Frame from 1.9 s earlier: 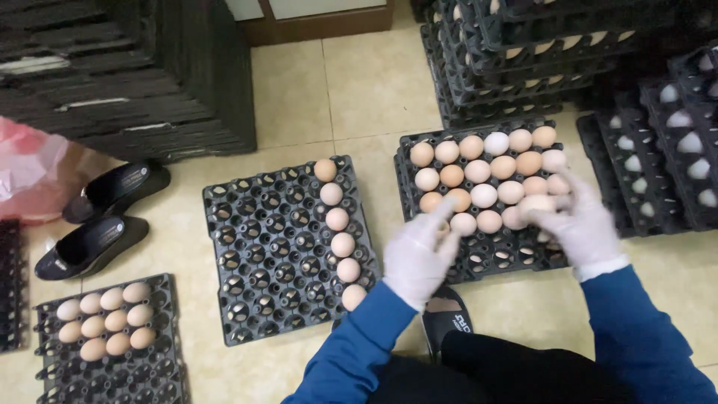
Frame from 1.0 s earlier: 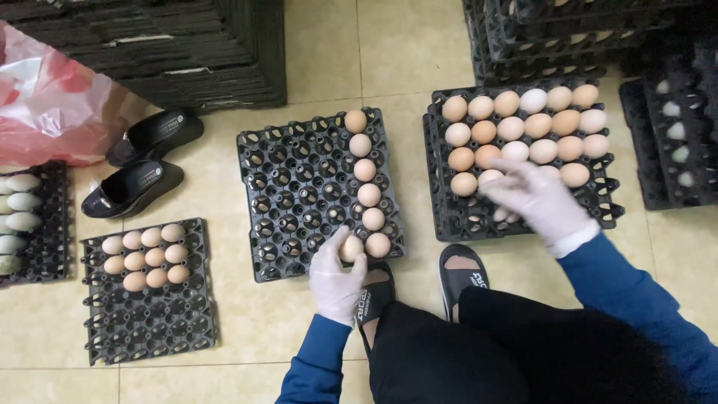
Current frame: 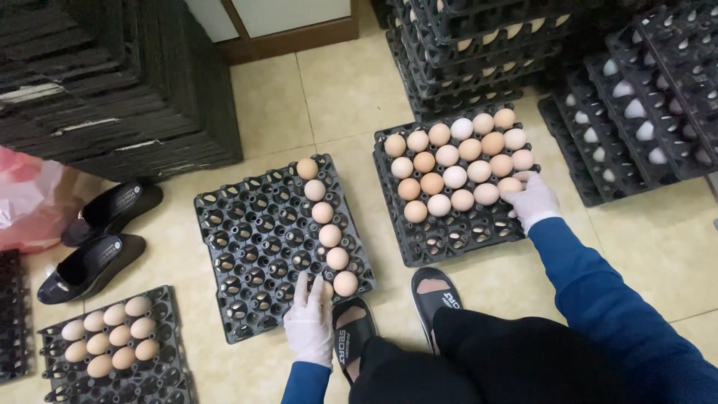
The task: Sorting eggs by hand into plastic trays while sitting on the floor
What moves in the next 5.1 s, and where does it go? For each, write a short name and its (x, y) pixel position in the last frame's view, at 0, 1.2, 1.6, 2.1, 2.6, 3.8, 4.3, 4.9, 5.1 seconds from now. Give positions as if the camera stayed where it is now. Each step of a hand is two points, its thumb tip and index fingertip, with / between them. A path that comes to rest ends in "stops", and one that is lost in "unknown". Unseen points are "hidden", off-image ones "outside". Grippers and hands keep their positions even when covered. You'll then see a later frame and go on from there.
light brown egg: (509, 187) (408, 248) (314, 254) (307, 265) (314, 262) hidden hidden hidden hidden
pinkish egg: (486, 194) (486, 194) (486, 194) (482, 191) (485, 189) (306, 224) (304, 239) stops
left hand: (327, 296)/(320, 278) (413, 273)/(404, 225) (331, 261)/(303, 235) (321, 275)/(300, 249) (321, 273)/(303, 247) (325, 232)/(297, 205) (317, 247)/(297, 227) (311, 243)/(290, 224) (326, 231)/(309, 207)
right hand: (505, 192)/(513, 176) (403, 267)/(393, 207) (422, 222)/(427, 180) (485, 184)/(495, 173) (476, 195)/(484, 181) (371, 216)/(364, 171) (450, 172)/(456, 154) (454, 201)/(463, 189) (455, 202)/(467, 186)

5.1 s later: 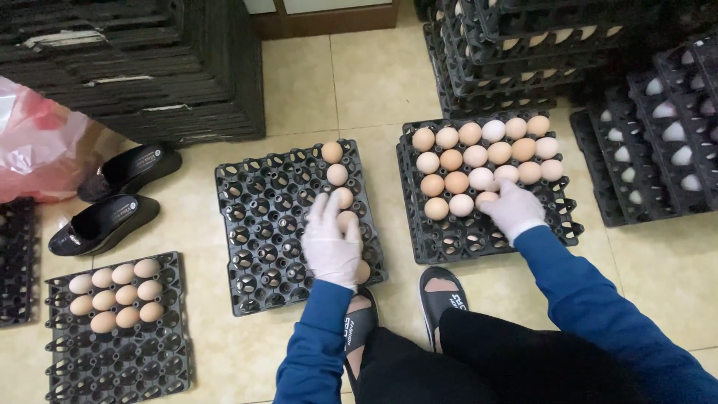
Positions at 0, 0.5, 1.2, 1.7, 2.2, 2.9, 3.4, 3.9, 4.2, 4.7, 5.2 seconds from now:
pinkish brown egg: (487, 201) (432, 191) (323, 203) (320, 202) (321, 209) stops
pale pink egg: (461, 205) (461, 205) (461, 205) (461, 205) (461, 204) (436, 209) (340, 184) (311, 180) (316, 181) (313, 186) (313, 186)
left hand: (350, 217)/(338, 191) (433, 217)/(420, 165) (338, 209)/(318, 185) (331, 210)/(315, 188) (329, 201)/(318, 176) (441, 233)/(431, 194) (354, 193)/(333, 166) (324, 187)/(304, 167) (327, 188)/(308, 168) (327, 181)/(312, 156) (436, 233)/(436, 190)
right hand: (480, 204)/(494, 190) (423, 205)/(427, 152) (451, 176)/(450, 153) (466, 198)/(468, 186) (456, 206)/(466, 194) (430, 223)/(429, 176) (428, 207)/(427, 175) (474, 186)/(476, 176) (443, 215)/(443, 198) (438, 218)/(444, 200) (435, 218)/(434, 185)

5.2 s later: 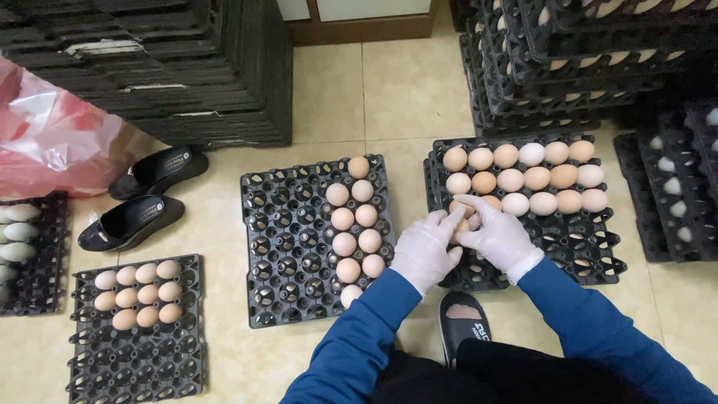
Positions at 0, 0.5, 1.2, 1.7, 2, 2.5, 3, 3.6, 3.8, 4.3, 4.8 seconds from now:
tan egg: (461, 228) (390, 187) (332, 167) (336, 170) (329, 172) stops
pinkish egg: (593, 200) (593, 200) (593, 200) (590, 198) (592, 196) (502, 207) (420, 260) (320, 299) (319, 298) (319, 300) (315, 306)
left hand: (460, 254)/(462, 209) (399, 196)/(386, 163) (338, 176)/(328, 155) (350, 177)/(330, 145) (383, 187)/(371, 152) (465, 248)/(455, 192) (423, 277)/(417, 237) (329, 312)/(315, 283) (327, 312)/(313, 282) (326, 317)/(315, 287) (363, 306)/(361, 278)
right hand: (459, 239)/(460, 204) (457, 227)/(455, 197) (594, 163)/(595, 150) (595, 201)/(603, 190) (588, 198)/(601, 191) (500, 217)/(513, 169) (416, 278)/(411, 226) (469, 234)/(466, 199) (550, 207)/(562, 179) (564, 207)/(571, 188) (566, 203)/(585, 188)

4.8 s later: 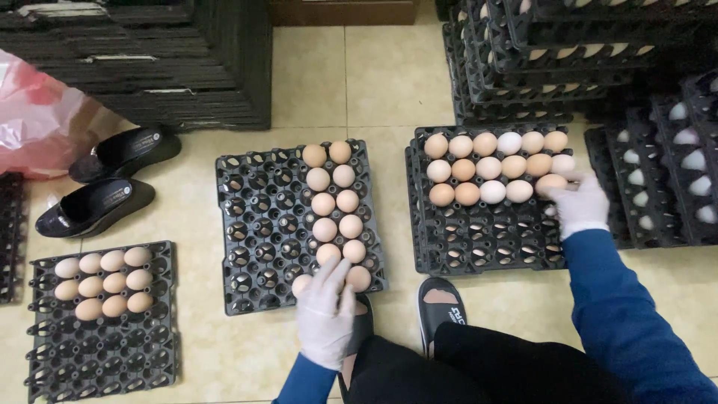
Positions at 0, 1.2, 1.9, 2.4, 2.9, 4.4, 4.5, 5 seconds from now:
light brown egg: (550, 186) (303, 265) stops
pale cream egg: (518, 191) (518, 191) (521, 190) (525, 187) (425, 246) (298, 235) stops
left hand: (351, 288)/(348, 260) (318, 275)/(294, 244) (310, 273)/(294, 248) (366, 274)/(362, 238) (422, 271)/(416, 224) (309, 245)/(290, 215) (326, 245)/(308, 212) (421, 252)/(412, 207)
right hand: (546, 188)/(563, 174) (430, 239)/(426, 203) (530, 194)/(536, 178) (524, 192)/(536, 168) (416, 263)/(405, 209) (487, 198)/(498, 181) (489, 199)/(499, 181) (483, 204)/(484, 174)

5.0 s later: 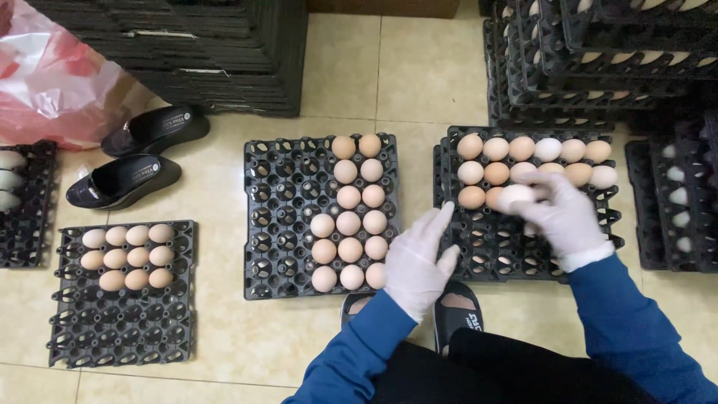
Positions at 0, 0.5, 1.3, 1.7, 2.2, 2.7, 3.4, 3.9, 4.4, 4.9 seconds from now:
whitish egg: (515, 200) (459, 234) (320, 193) stops
brown egg: (495, 198) (495, 198) (495, 198) (496, 197) (500, 200) (460, 220) (351, 173) (321, 169) (321, 169) (328, 167)
left hand: (452, 251)/(449, 204) (459, 258)/(461, 213) (327, 197)/(315, 175) (329, 208)/(313, 178) (411, 231)/(414, 201) (458, 246)/(451, 189) (362, 186)/(343, 149) (332, 181)/(314, 156) (329, 180)/(312, 148) (437, 228)/(439, 192)
right hand: (518, 208)/(521, 177) (452, 250)/(451, 200) (536, 198)/(538, 179) (504, 204)/(509, 187) (494, 204)/(504, 188) (459, 233)/(465, 191) (466, 225)/(463, 194) (512, 194)/(515, 176) (473, 203)/(482, 185) (477, 205)/(489, 185)

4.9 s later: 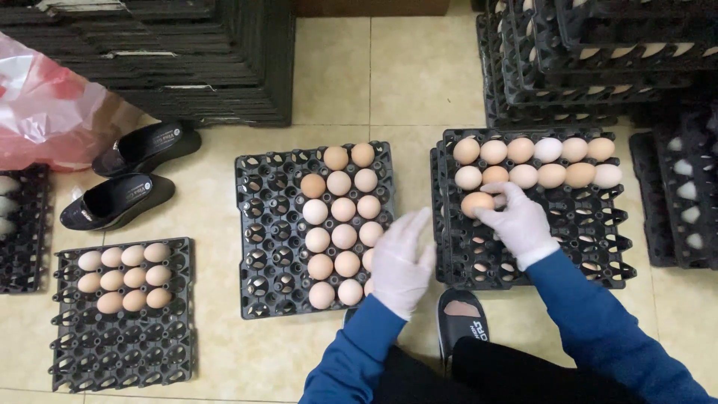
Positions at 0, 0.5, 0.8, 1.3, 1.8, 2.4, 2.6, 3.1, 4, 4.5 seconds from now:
brown egg: (477, 204) (461, 226) (416, 209) (302, 156) (309, 159) stops
pale pink egg: (607, 175) (607, 175) (607, 175) (607, 175) (607, 175) (600, 171) (604, 171) (583, 194) (307, 302) (294, 288)
left hand: (430, 243)/(430, 207) (456, 245)/(457, 204) (422, 221)/(412, 178) (314, 162)/(296, 138) (315, 169)/(301, 147) (381, 219)/(381, 195) (423, 252)/(425, 224) (461, 269)/(467, 236) (321, 302)/(299, 269) (305, 284)/(289, 260)
right hand: (473, 213)/(485, 192) (456, 241)/(449, 198) (452, 239)/(449, 196) (469, 216)/(471, 184) (604, 176)/(611, 161) (595, 172)/(604, 161) (596, 173)/(609, 163) (577, 200)/(598, 173) (456, 312)/(444, 250) (480, 284)/(467, 242)

